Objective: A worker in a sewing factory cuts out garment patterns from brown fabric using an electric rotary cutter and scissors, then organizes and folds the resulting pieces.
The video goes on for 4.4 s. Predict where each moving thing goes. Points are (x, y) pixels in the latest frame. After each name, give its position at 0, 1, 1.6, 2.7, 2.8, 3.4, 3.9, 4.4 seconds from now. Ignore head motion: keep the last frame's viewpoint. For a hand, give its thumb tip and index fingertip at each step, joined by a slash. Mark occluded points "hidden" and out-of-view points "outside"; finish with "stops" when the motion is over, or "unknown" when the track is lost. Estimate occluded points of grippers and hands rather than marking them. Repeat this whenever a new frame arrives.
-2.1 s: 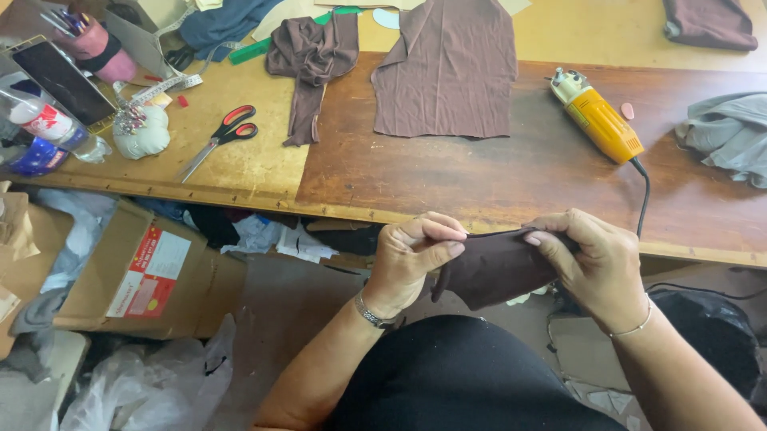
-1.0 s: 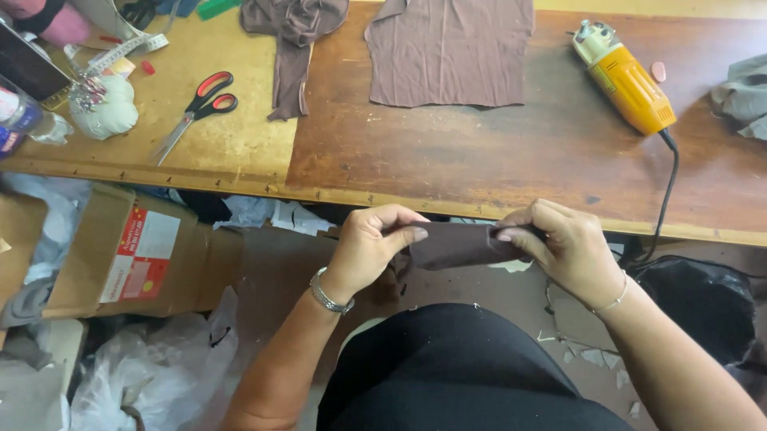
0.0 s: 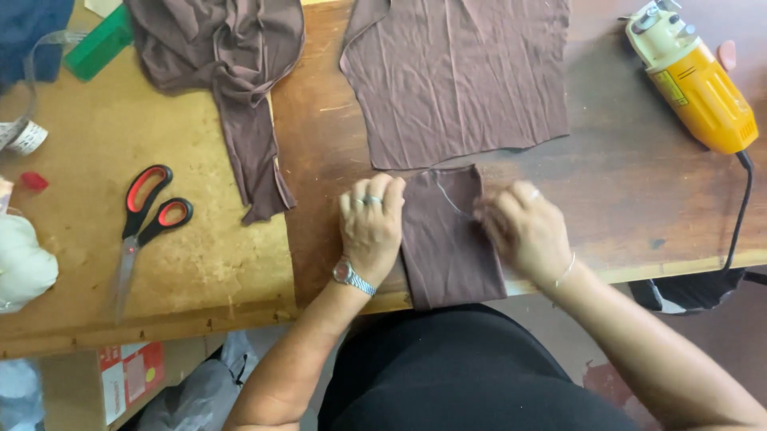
left hand: (410, 200)/(408, 186) (472, 261)/(455, 198) (470, 260)/(454, 193) (200, 245)/(168, 226) (213, 241)/(204, 229) (426, 217)/(419, 202) (420, 206)/(423, 214) (399, 210)/(407, 199)
right hand: (479, 215)/(477, 205) (474, 264)/(467, 234) (463, 263)/(473, 189) (534, 281)/(535, 241) (531, 282)/(526, 253) (438, 234)/(429, 192) stops

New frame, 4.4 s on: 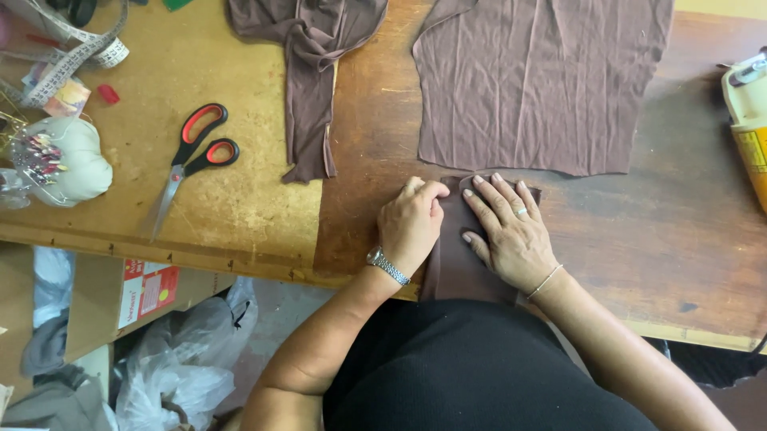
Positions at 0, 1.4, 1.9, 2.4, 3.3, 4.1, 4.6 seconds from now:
brown fabric piece with chalk-marked neckline: (465, 254) (472, 250) (470, 249) (466, 252) (469, 254) (480, 244) (482, 244)
left hand: (432, 202)/(444, 193) (459, 197)/(456, 192) (450, 186)/(449, 182) (446, 184)/(448, 185) (460, 188)/(460, 191) (471, 261)/(462, 192) (407, 214)/(392, 179)
right hand: (464, 236)/(465, 192) (481, 217)/(482, 201) (483, 217)/(485, 201) (467, 225)/(470, 193) (458, 241)/(469, 191) (488, 263)/(512, 200) (555, 278)/(568, 218)

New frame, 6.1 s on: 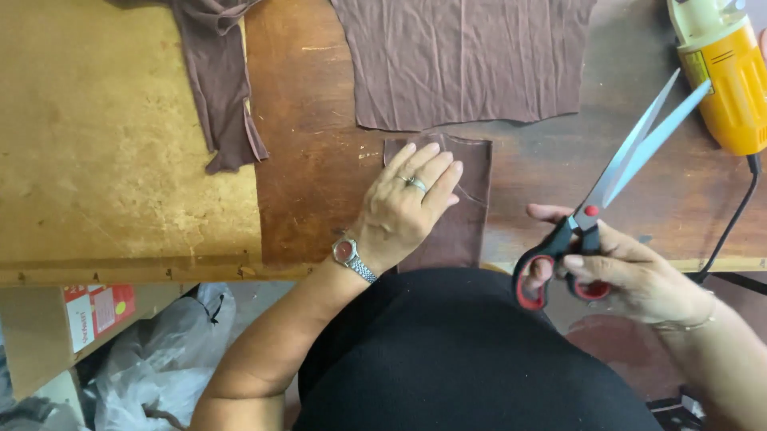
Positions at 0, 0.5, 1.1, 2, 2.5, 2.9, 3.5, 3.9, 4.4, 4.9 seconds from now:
brown fabric piece with chalk-marked neckline: (453, 225) (449, 218) (452, 218) (451, 221) (453, 222) (455, 221) (453, 218) (449, 210) (438, 208) (438, 219)
scissors with black and red handles: (587, 218) (603, 244) (553, 218) (540, 221) (538, 233) (537, 235) (587, 248) (555, 165) (614, 109) (612, 89)
left hand: (453, 189)/(459, 165) (441, 229)/(429, 182) (440, 231)/(426, 181) (441, 229)/(425, 181) (441, 231)/(425, 180) (440, 232)/(425, 180) (439, 233)/(426, 181) (434, 233)/(425, 198) (338, 304)/(334, 310) (361, 288)/(365, 283)
right hand: (568, 256)/(529, 214) (609, 287)/(616, 246) (561, 265)/(572, 219) (548, 261)/(561, 226) (541, 270)/(546, 238) (541, 273)/(544, 239) (594, 295)/(591, 254) (580, 217)/(576, 173) (633, 154)/(633, 119) (427, 228)/(401, 197)

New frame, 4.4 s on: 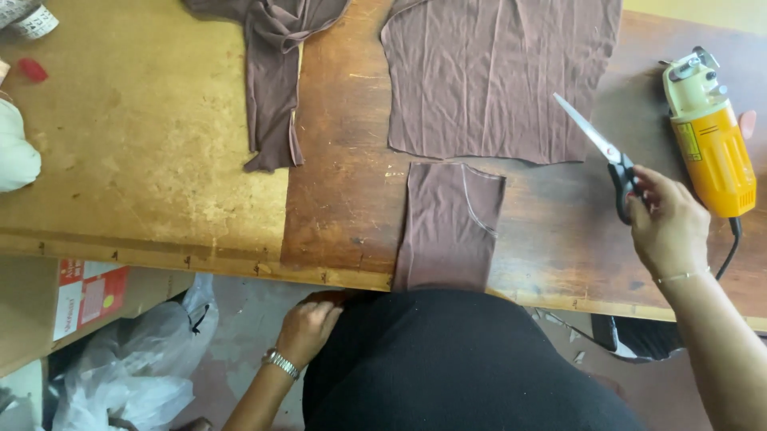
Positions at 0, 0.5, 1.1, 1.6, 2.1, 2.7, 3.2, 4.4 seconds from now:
brown fabric piece with chalk-marked neckline: (448, 232) (450, 240) (366, 199) (341, 185) (346, 184) (393, 220) (404, 213) (401, 223)
scissors with black and red handles: (616, 160) (611, 143) stops
yellow electric rotary cutter: (711, 134) (711, 134) (711, 134) (711, 134) (711, 134) (701, 105) outside (594, 280)
left hand: (342, 314)/(336, 320) (368, 299)/(371, 295) (309, 159)/(291, 131) (429, 236)/(405, 177) (429, 302)/(444, 266) (471, 303)/(473, 300) (473, 288)/(469, 281) (453, 289)/(460, 295)
right hand: (631, 200)/(632, 170) (446, 241)/(425, 210) (460, 257)/(462, 216) (464, 254)/(457, 211) (495, 247)/(497, 199) (678, 148)/(702, 143) (750, 172)/(740, 154) (628, 336)/(622, 311)

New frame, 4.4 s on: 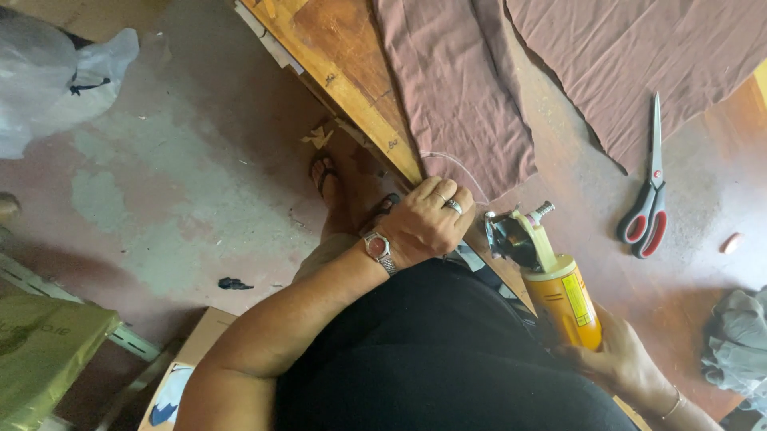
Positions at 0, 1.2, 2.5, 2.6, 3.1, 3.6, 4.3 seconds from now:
brown fabric piece with chalk-marked neckline: (455, 90) (452, 82) (449, 68) (449, 67) (447, 55) (449, 40) (449, 29)
yellow electric rotary cutter: (554, 285) (546, 256) (537, 219) (538, 217) (530, 195) (527, 179) (522, 166)
left hand: (465, 191)/(458, 207) (457, 189)/(458, 197) (440, 209)/(446, 204) (439, 208)/(445, 203) (438, 210)/(444, 203) (448, 212)/(446, 202) (451, 217)/(451, 206)
right hand: (553, 344)/(554, 325) (548, 306)/(551, 290) (545, 274)/(557, 255) (548, 272)/(559, 250) (556, 254)/(559, 226) (562, 238)/(568, 211) (574, 215)/(572, 182)

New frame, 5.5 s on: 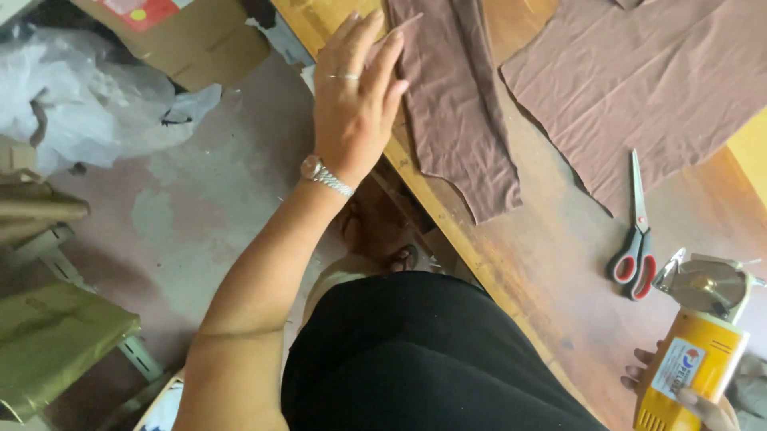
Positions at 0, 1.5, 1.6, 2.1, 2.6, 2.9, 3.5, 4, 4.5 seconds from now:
brown fabric piece with chalk-marked neckline: (453, 108) outside outside outside outside (728, 50) (668, 70) (676, 71) (697, 42)
scissors with black and red handles: (641, 230) (641, 230) (641, 230) (641, 230) (641, 230) (641, 230) (641, 230) (636, 272) outside
yellow electric rotary cutter: (695, 341) (661, 323) stops
small brown fabric offcut: (401, 26) hidden hidden hidden hidden hidden hidden (421, 34) (421, 34)
left hand: (406, 81)/(405, 48) outside outside outside outside outside (567, 85)/(591, 66) (556, 54)/(554, 62) (542, 21)/(552, 29)
right hand: (679, 388)/(658, 346) (523, 170)/(583, 140) (525, 131)/(586, 99) (611, 86)/(630, 62) outside outside (630, 211)/(660, 195) (638, 250)/(685, 237) (765, 198)/outside

